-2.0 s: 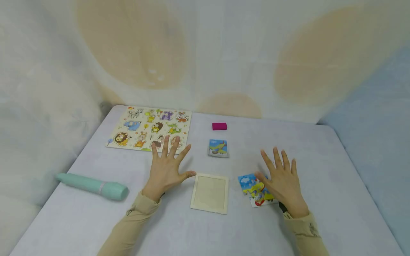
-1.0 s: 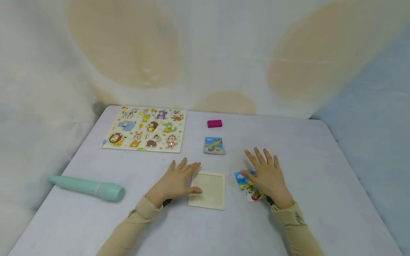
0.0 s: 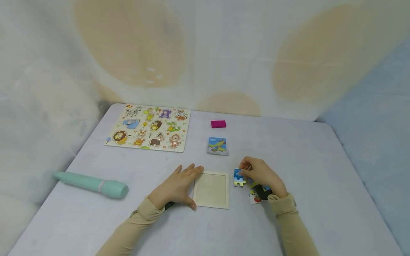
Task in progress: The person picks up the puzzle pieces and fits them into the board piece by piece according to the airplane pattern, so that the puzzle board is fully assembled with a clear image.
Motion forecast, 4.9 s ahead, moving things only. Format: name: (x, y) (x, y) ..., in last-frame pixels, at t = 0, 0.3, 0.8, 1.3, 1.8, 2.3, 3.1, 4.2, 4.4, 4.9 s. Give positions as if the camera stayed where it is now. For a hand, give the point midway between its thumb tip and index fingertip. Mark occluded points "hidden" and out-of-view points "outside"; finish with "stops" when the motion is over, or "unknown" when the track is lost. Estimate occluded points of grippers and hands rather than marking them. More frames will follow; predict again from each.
double puzzle piece with sky and wing tip: (240, 178) (212, 181) (203, 183) stops
blue sky puzzle piece: hidden (251, 174) (251, 174) (251, 174) (251, 174) (251, 174) (252, 174) (210, 175) stops
right hand: (239, 172) (214, 173) (205, 175) (207, 184) (206, 186) (207, 189) (253, 172) (215, 173) stops

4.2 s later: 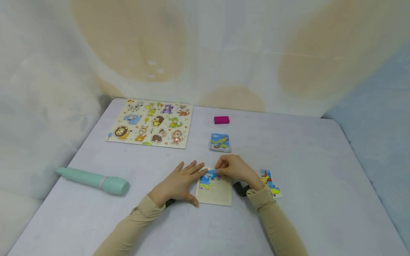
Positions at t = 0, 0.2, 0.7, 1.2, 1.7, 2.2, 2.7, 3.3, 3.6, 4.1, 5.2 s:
puzzle piece with red airplane tail: (266, 174) (266, 174) (266, 174) (266, 174) (266, 174) (266, 174) (267, 173) (255, 164) (233, 174) (224, 178) (224, 177)
right hand: (218, 171) (217, 172) (216, 173) (218, 173) (241, 162) (267, 174) (267, 174) (255, 165) (233, 169) (225, 173) (239, 166)

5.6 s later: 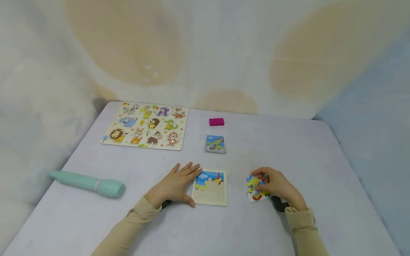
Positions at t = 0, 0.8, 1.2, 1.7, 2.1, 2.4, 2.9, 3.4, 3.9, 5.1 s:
puzzle piece with yellow fuselage: (253, 182) (251, 180) (245, 178) (214, 184) (211, 185) stops
right hand: (254, 181) (254, 182) (250, 177) (221, 176) (215, 181) (214, 182) (215, 185) (211, 182) (209, 184) (253, 176)

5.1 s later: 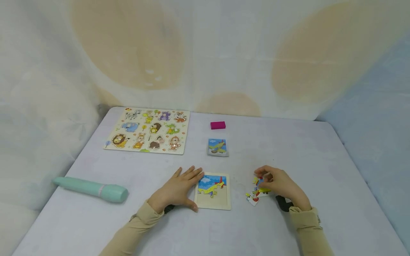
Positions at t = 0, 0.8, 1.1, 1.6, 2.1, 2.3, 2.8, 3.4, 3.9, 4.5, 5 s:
blue and yellow puzzle piece: (259, 182) (234, 179) (221, 188) stops
puzzle piece with red airplane nose: (253, 199) (253, 199) (253, 199) (253, 199) (253, 199) (253, 199) (248, 192) (239, 175) (241, 170) (214, 183) (208, 196)
right hand: (255, 179) (235, 177) (222, 187) (222, 188) (234, 182) (246, 185) (247, 193) (239, 182) (236, 174) (214, 178) (208, 193)

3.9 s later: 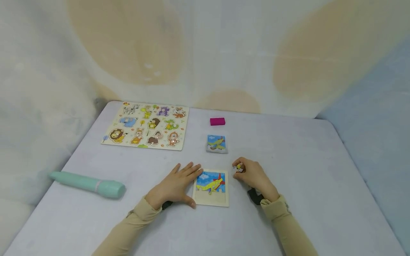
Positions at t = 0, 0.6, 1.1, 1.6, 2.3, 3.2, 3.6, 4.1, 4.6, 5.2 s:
puzzle piece with red airplane nose: (240, 168) (213, 180) (206, 193) (202, 195) stops
puzzle piece with yellow wing and propeller: hidden hidden (255, 186) (255, 186) hidden (254, 180) (255, 176) (254, 169) (223, 184) (210, 195)
right hand: (235, 171) (213, 175) (207, 190) (202, 191) (209, 182) (255, 182) (255, 179) (254, 172) (226, 179) (212, 195)

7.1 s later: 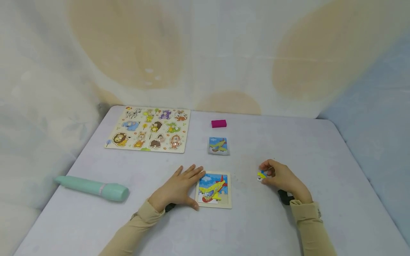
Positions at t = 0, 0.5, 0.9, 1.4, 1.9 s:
white corner puzzle piece with yellow wing tip: (262, 176) (260, 174) (261, 173) (248, 173) hidden
right hand: (262, 175) (260, 175) (260, 173) (246, 173) unknown

